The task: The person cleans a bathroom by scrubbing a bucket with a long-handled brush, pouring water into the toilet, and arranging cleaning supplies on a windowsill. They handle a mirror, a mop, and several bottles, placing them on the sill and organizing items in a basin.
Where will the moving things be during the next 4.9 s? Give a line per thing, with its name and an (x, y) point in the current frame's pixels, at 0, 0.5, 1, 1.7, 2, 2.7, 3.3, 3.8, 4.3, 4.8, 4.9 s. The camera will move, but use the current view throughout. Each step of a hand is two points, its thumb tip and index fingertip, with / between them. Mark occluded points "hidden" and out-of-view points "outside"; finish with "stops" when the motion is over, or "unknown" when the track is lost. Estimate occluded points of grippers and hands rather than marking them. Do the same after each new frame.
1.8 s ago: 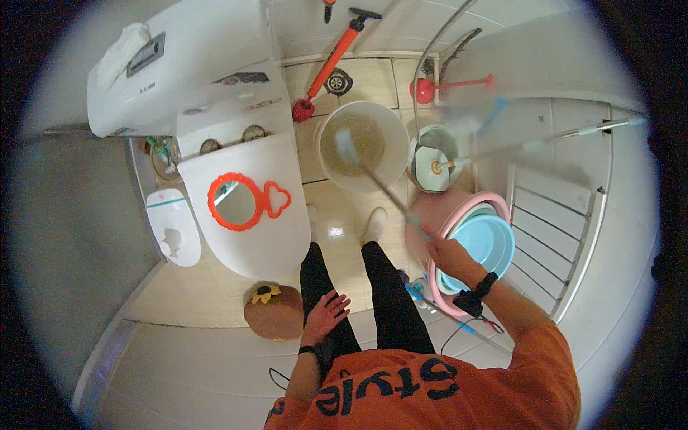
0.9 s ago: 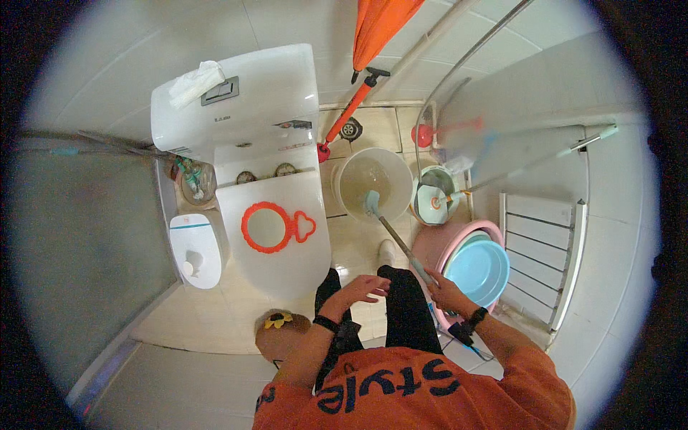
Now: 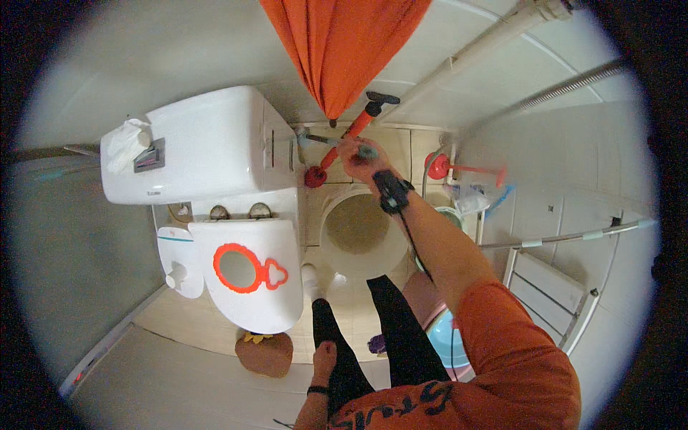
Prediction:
long-handled scrub brush: (335, 143) (333, 125) (329, 124) (329, 124) hidden hidden hidden hidden hidden hidden hidden
round orange-framed mirror: (241, 269) (241, 269) (241, 269) (241, 269) (241, 265) (228, 282) (391, 402) hidden hidden hidden hidden
left hand: (334, 344)/(331, 345) (336, 351)/(338, 350) (330, 354)/(334, 353) (301, 315)/(304, 316) (279, 275)/(274, 280) (253, 296)/(253, 290) (318, 390)/(323, 383) (564, 414)/(580, 405) (549, 360)/(553, 354) (550, 340)/(548, 327) (551, 328)/(549, 316)
right hand: (356, 133)/(351, 137) (345, 127)/(351, 124) (361, 118)/(366, 112) (390, 136)/(386, 130) (371, 242)/(370, 240) (354, 282)/(352, 275) (419, 371)/(393, 374) unknown

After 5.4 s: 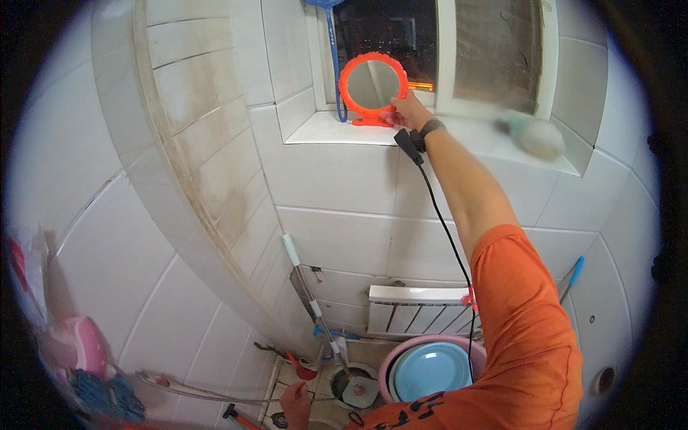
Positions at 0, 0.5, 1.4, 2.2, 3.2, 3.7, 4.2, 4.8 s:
round orange-framed mirror: (373, 86) (372, 84) (408, 84) (390, 86) stops
left hand: (305, 387)/(302, 382) (302, 389)/(300, 384) (307, 391)/(305, 385) (311, 390)/(310, 385) (317, 387)/(315, 384) (313, 396)/(311, 392) stops
right hand: (389, 97)/(392, 94) (390, 104)/(388, 103) (415, 105)/(416, 100) (414, 109)/(410, 101) (410, 108)/(406, 109) (401, 107)/(398, 111) (403, 108)/(401, 110) (401, 107)/(399, 106)

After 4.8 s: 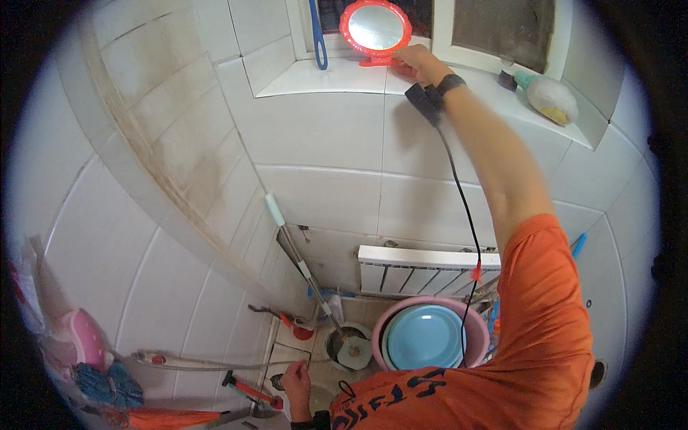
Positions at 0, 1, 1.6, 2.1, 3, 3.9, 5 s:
white plastic bucket: hidden (311, 401) (311, 401) (311, 401) (311, 401) (311, 401) (299, 395)
left hand: (303, 366)/(302, 363) outside outside outside outside outside outside
right hand: (391, 53)/(389, 52) (428, 355)/(436, 357) (433, 361)/(436, 362) (432, 396)/(438, 393) (432, 391)/(437, 390) (363, 405)/(358, 400) (328, 406)/(328, 401)

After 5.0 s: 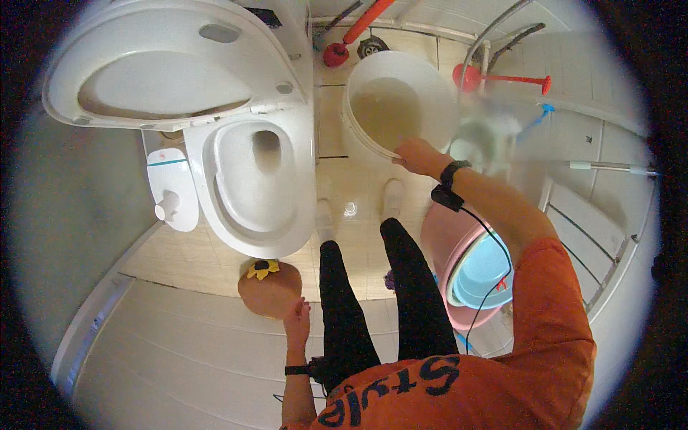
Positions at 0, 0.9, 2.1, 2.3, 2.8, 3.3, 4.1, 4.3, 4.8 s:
white plastic bucket: (398, 105) (405, 245) (247, 304) (246, 310) (237, 321) (226, 335) (198, 352) (240, 334) (423, 239)
left hand: (306, 306)/(304, 300) (338, 274)/(350, 273) (249, 349)/(269, 344) (248, 354)/(266, 348) (240, 365)/(257, 359) (228, 379)/(241, 379) (177, 406)/(188, 400) (196, 379)/(209, 379) (306, 323)/(299, 322)
right hand: (394, 163)/(398, 157) (405, 318)/(408, 310) (225, 322)/(234, 308) (219, 321)/(232, 309) (207, 317)/(222, 298) (194, 304)/(215, 286) (231, 274)/(249, 265) (333, 319)/(333, 298) (484, 274)/(484, 264)

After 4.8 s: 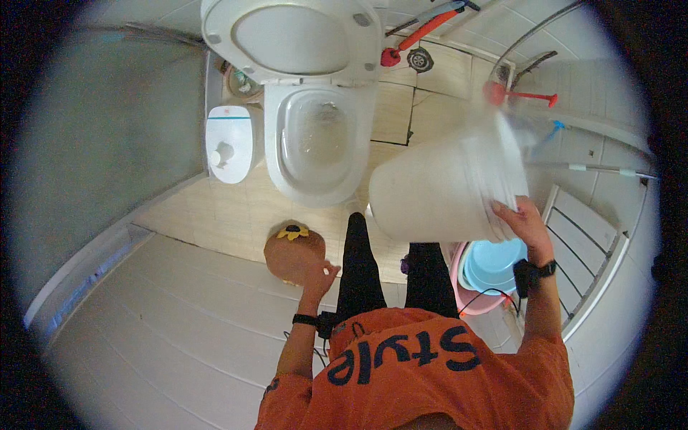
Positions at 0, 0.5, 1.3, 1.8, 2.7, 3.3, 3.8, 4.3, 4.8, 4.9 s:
white plastic bucket: (451, 185) (448, 108) (445, 87) stops
left hand: (338, 269)/(331, 269) (334, 287)/(332, 286) (334, 289)/(334, 291) (336, 285)/(338, 284) (332, 293)/(332, 291) (314, 277)/(315, 279) (298, 222)/(301, 226) (321, 160)/(321, 153) (353, 167)/(350, 159) (364, 182)/(361, 173)
right hand: (494, 208)/(494, 207) (427, 138)/(431, 138) (426, 119)/(426, 111) (393, 22)/(390, 3) (355, 207)/(354, 190) (399, 202)/(398, 199) (462, 262)/(459, 264) (387, 305)/(385, 302) (409, 317)/(407, 313) (424, 324)/(422, 321)

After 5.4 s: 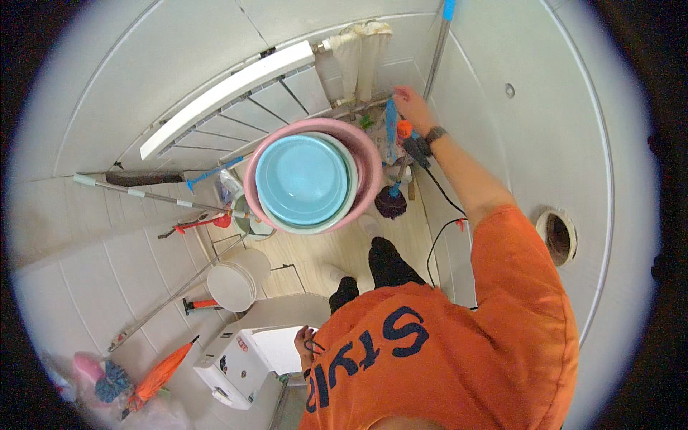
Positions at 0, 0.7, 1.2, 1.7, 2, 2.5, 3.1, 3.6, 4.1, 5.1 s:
off-white cloth: (359, 59) (370, 60) (357, 84) (368, 107) (367, 100) (369, 93) (372, 81) (364, 64) (362, 55) (274, 213)
left hand: (309, 328)/(308, 325) (309, 325)/(310, 324) (358, 138)/(330, 124) (405, 148)/(389, 135) (402, 146)/(371, 112) (361, 126)/(374, 109) (317, 196)/(312, 190) (306, 310)/(307, 313) (317, 322)/(318, 321) (202, 205)/(208, 190)
right hand: (396, 97)/(399, 90) (387, 62)/(386, 67) (381, 47)/(365, 43) (398, 143)/(393, 136) (408, 144)/(403, 141) (393, 120)/(387, 119) (395, 129)/(389, 130) (371, 50)/(377, 44) (379, 11)/(382, 8) (308, 216)/(310, 212)

